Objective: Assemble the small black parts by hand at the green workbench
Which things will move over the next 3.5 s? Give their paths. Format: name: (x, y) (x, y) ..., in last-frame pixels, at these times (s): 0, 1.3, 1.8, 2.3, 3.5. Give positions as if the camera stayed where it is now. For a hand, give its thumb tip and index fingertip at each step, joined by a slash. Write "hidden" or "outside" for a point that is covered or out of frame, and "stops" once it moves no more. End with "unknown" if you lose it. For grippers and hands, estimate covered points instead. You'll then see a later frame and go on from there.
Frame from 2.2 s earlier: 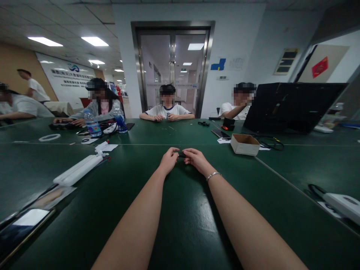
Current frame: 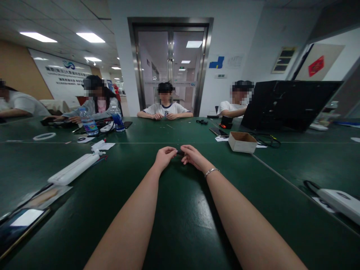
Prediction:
right hand: (180, 151)/(181, 148) (180, 156)/(179, 151) (181, 156)/(179, 151) (181, 156)/(179, 151) (177, 158)/(177, 153)

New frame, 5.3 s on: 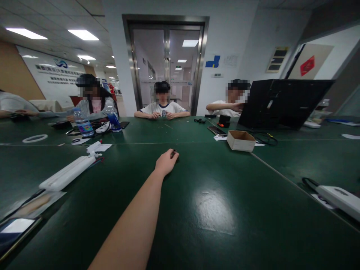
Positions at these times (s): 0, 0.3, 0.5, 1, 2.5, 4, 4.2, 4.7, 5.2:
small black part with metal tip: (174, 154) (177, 154) (178, 151) stops
left hand: (179, 153)/(177, 155) (174, 150)/(175, 150) (174, 150)/(174, 149) (174, 146)/(175, 151) (176, 149)/(175, 152) (177, 150)/(175, 153) (177, 149)/(175, 149) (171, 145)/(175, 148) (174, 150)/(174, 147)

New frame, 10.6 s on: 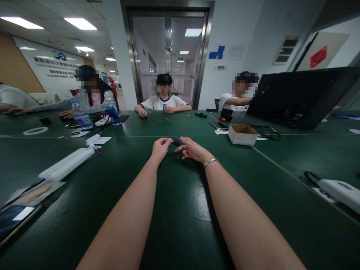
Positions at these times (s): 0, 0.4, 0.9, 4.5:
right hand: (178, 142)/(179, 139) (177, 143)/(177, 141) (178, 144)/(179, 140) (177, 151)/(177, 148)

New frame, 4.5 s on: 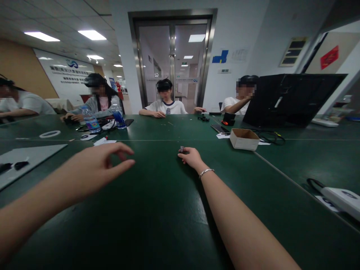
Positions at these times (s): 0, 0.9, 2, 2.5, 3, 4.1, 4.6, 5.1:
right hand: (178, 155)/(178, 151) (183, 155)/(180, 148) (182, 149)/(180, 144) (182, 152)/(181, 146) (181, 146)/(182, 148) stops

